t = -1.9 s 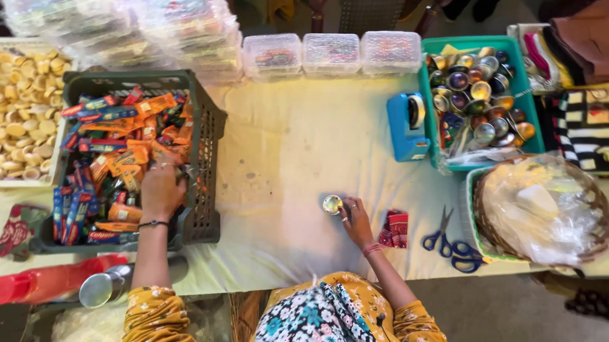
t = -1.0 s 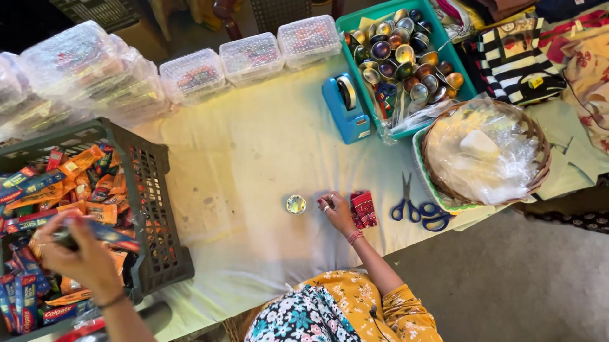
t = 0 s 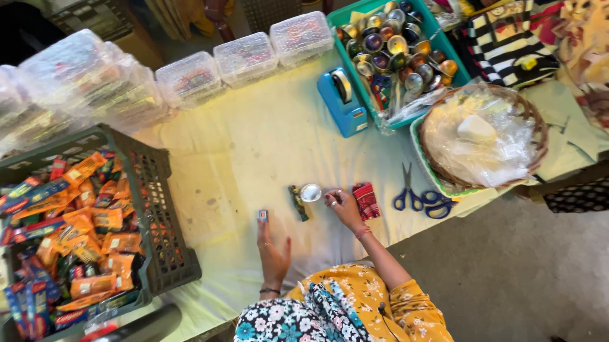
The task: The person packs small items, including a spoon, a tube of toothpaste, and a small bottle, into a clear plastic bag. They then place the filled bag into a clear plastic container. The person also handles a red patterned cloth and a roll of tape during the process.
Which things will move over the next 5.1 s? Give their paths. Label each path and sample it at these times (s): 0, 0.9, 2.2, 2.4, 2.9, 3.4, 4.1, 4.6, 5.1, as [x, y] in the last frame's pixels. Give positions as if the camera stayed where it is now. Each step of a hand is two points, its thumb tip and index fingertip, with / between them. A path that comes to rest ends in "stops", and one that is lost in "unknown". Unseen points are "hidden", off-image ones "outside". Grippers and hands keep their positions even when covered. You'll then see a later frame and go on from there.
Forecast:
small round metallic capsule cup: [310, 193] [310, 193] [341, 177] hidden hidden hidden hidden hidden hidden
red patterned cloth: [365, 200] [365, 200] [353, 187] [326, 187] [316, 195] [312, 198] [313, 189] [314, 194] [311, 200]
small blue toothpaste pack: [264, 221] [251, 213] stops
left hand: [287, 236]/[263, 220] [286, 262]/[259, 247] [325, 201]/[307, 184] [334, 213]/[326, 197] [321, 207]/[306, 182] [320, 205]/[300, 181] [317, 203]/[308, 189] [304, 206]/[313, 201] [296, 200]/[311, 198]
right hand: [328, 195]/[326, 197] [338, 241]/[344, 216] [369, 206]/[358, 185] [344, 206]/[331, 187] [327, 213]/[321, 198] [323, 210]/[316, 202] [325, 204]/[319, 190] [321, 209]/[316, 193] [324, 212]/[317, 202]

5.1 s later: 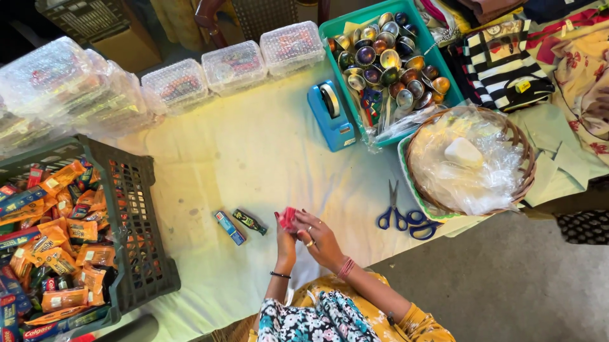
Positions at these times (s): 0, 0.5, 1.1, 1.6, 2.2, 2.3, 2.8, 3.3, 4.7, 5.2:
red patterned cloth: [287, 219] [293, 222] [303, 221] [303, 222] [308, 217] [306, 219] [305, 222] [306, 224] [295, 210] [291, 213]
left hand: [277, 214]/[294, 211] [281, 217]/[291, 211] [290, 214]/[292, 208] [290, 216]/[293, 207] [296, 219]/[293, 217] [297, 218]/[296, 216] [296, 215]/[290, 211] [298, 217]/[296, 210] [296, 219]/[294, 203] [281, 213]/[291, 206]
right hand: [300, 230]/[294, 219] [302, 225]/[299, 217] [308, 217]/[307, 223] [307, 220]/[306, 224] [311, 215]/[310, 220] [310, 217]/[309, 222] [306, 221]/[301, 224] [309, 222]/[304, 225] [309, 228]/[299, 215] [295, 246]/[290, 220]

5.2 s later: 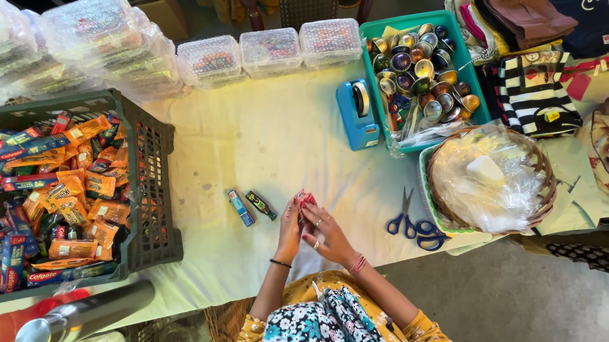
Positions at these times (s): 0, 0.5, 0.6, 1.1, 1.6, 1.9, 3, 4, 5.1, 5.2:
red patterned cloth: [306, 201] [308, 200] [306, 195] [325, 215] [301, 193] [304, 197] [302, 187] [298, 185] [293, 203] [295, 202]
left hand: [295, 200]/[305, 195] [294, 204]/[305, 202] [296, 205]/[306, 203] [299, 203]/[307, 197] [291, 201]/[305, 193] [281, 199]/[308, 191] [271, 202]/[299, 186] [271, 200]/[298, 186] [277, 202]/[291, 196] [278, 201]/[291, 194]
right hand: [305, 234]/[304, 207] [300, 237]/[299, 205] [305, 226]/[304, 199] [318, 209]/[319, 201] [303, 222]/[298, 202] [313, 221]/[303, 202] [306, 205]/[303, 183] [300, 210]/[289, 190] [298, 215]/[292, 203] [301, 211]/[295, 200]

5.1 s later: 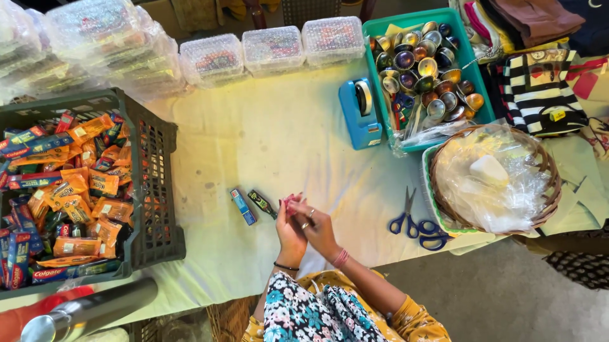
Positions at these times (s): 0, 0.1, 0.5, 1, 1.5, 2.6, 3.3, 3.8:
small round metallic capsule cup: hidden hidden hidden hidden hidden hidden [233, 189] [232, 168]
red patterned cloth: [294, 203] [295, 203] [284, 217] [283, 219] [301, 206] [294, 193] [337, 200] [336, 200]
left hand: [278, 203]/[291, 197] [279, 201]/[292, 195] [275, 200]/[295, 193] [275, 199]/[299, 189] [291, 200]/[308, 195] [281, 199]/[301, 189] [216, 191]/[229, 186] [244, 196]/[236, 180]
right hand: [299, 215]/[293, 204] [302, 212]/[296, 201] [298, 222]/[294, 215] [297, 222]/[290, 215] [307, 209]/[305, 203] [299, 210]/[291, 197] [347, 194]/[339, 194] [345, 194]/[338, 193]

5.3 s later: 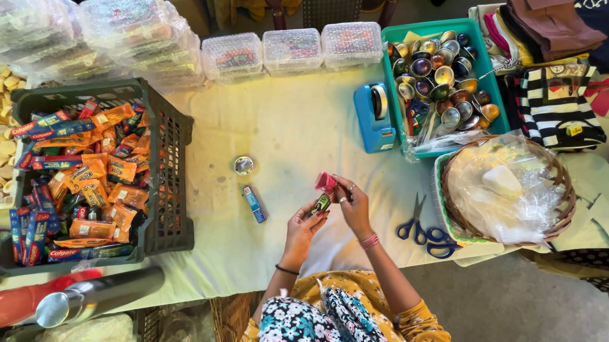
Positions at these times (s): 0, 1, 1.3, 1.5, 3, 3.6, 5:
red patterned cloth: [326, 183] [319, 196] [336, 202] [341, 205] [324, 206] [329, 197] [341, 181]
small dark green bottle: [320, 205] [318, 207] [327, 221] [334, 217] [323, 200] [327, 220] [335, 208]
left hand: [316, 214]/[315, 203] [323, 218]/[317, 211] [333, 224]/[329, 219] [335, 229]/[332, 234] [322, 218]/[321, 226] [329, 225]/[328, 232] [330, 225]/[327, 228]
right hand: [337, 189]/[334, 178] [331, 200]/[325, 198] [346, 193]/[337, 188] [350, 193]/[344, 194] [330, 199]/[314, 201] [338, 187]/[323, 192] [348, 176]/[333, 183]

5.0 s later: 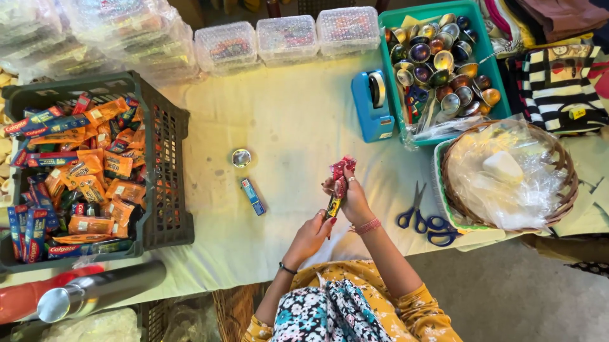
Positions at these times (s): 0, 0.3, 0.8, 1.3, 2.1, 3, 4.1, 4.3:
red patterned cloth: [341, 175] [337, 179] [319, 200] [319, 203] [338, 186] [321, 201] [354, 202] [352, 205]
small dark green bottle: [335, 201] [328, 203] [320, 194] [321, 191] [330, 209] [324, 189] [277, 183] [263, 173]
left hand: [330, 219]/[327, 222] [328, 218]/[319, 217] [325, 216]/[320, 222] [326, 215]/[294, 203] [330, 218]/[327, 206] [331, 223]/[293, 187] [286, 194]/[282, 196] [273, 196]/[252, 190]
right hand: [348, 169]/[332, 176] [345, 175]/[332, 176] [326, 199]/[320, 205] [326, 202]/[310, 208] [342, 189]/[345, 188] [329, 196]/[311, 203] [366, 195]/[350, 201] [364, 196]/[348, 203]

